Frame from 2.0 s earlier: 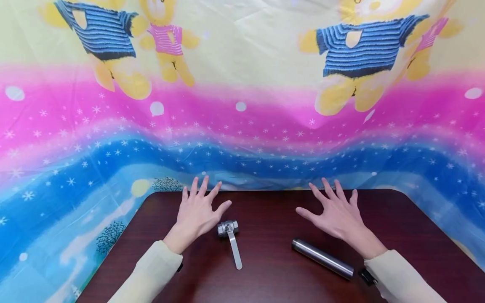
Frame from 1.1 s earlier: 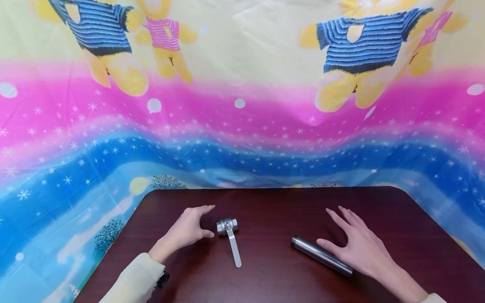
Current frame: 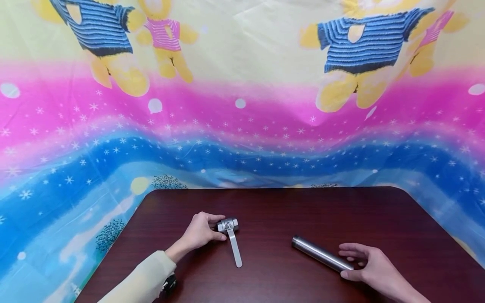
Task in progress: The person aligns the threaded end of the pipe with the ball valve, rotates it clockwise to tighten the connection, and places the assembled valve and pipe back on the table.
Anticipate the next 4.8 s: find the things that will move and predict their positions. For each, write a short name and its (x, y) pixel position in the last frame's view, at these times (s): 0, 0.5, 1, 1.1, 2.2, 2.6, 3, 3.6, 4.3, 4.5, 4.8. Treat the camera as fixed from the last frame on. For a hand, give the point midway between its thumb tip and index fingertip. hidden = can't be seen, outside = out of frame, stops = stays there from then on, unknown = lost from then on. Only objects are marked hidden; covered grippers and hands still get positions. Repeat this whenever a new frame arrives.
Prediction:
steel ball valve with lever handle: (229, 229) (229, 228) (229, 228) (229, 228) (226, 227) (225, 228) (224, 227) (221, 224) (225, 220) (226, 219) (229, 218)
threaded steel pipe: (323, 255) (323, 254) (324, 253) (324, 253) (323, 247) (324, 246) (324, 247) (329, 238) (310, 235) (307, 232) (301, 229)
left hand: (228, 228) (230, 228) (230, 228) (230, 227) (226, 227) (226, 229) (224, 227) (222, 224) (226, 221) (226, 219) (231, 218)
right hand: (343, 260) (343, 264) (341, 262) (341, 261) (342, 253) (344, 248) (346, 248) (351, 239) (333, 235) (330, 232) (324, 230)

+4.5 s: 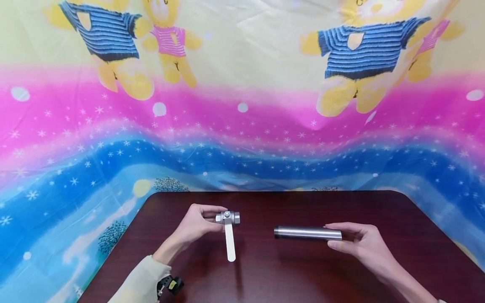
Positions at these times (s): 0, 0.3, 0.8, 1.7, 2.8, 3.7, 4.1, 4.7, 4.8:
steel ball valve with lever handle: (228, 221) (231, 220) (235, 222) (242, 224) (245, 224) (241, 224) stops
threaded steel pipe: (308, 234) (302, 231) (295, 229) (292, 225) (291, 225) (286, 223) (284, 222) stops
left hand: (228, 221) (232, 220) (236, 221) (243, 222) (246, 222) (242, 222) (240, 220) stops
right hand: (331, 235) (325, 232) (318, 230) (316, 226) (315, 226) (309, 224) (305, 219) stops

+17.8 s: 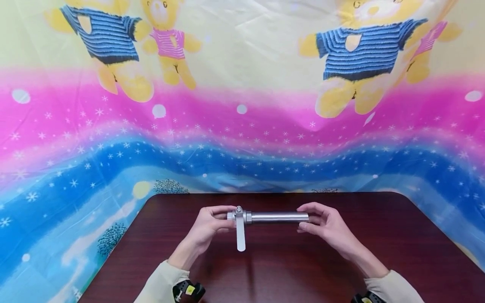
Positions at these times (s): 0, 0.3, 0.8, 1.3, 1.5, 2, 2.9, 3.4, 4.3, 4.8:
steel ball valve with lever handle: (239, 220) (240, 221) (239, 220) (240, 221) (240, 221) (239, 221) (239, 222) (239, 222) (239, 227) (238, 233)
threaded steel pipe: (279, 217) (279, 218) (279, 218) (279, 218) (279, 219) (279, 219) (278, 219) (278, 220) (275, 228) (272, 233)
left hand: (239, 217) (239, 218) (239, 218) (240, 218) (240, 218) (239, 217) (238, 218) (239, 219) (239, 224) (237, 232)
right hand: (301, 218) (301, 219) (301, 219) (302, 217) (302, 219) (301, 218) (300, 219) (300, 221) (297, 232) (294, 238)

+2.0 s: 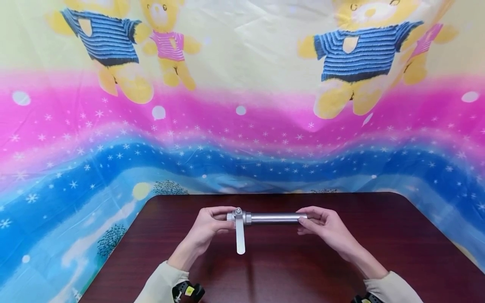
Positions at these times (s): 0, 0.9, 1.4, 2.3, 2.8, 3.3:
steel ball valve with lever handle: (239, 221) (238, 222) (239, 222) (238, 227) (237, 233) (238, 236)
threaded steel pipe: (278, 219) (277, 219) (277, 220) (274, 229) (271, 233) (271, 236)
left hand: (239, 218) (238, 219) (238, 219) (239, 225) (237, 232) (238, 235)
right hand: (300, 218) (299, 219) (299, 222) (297, 232) (293, 238) (293, 238)

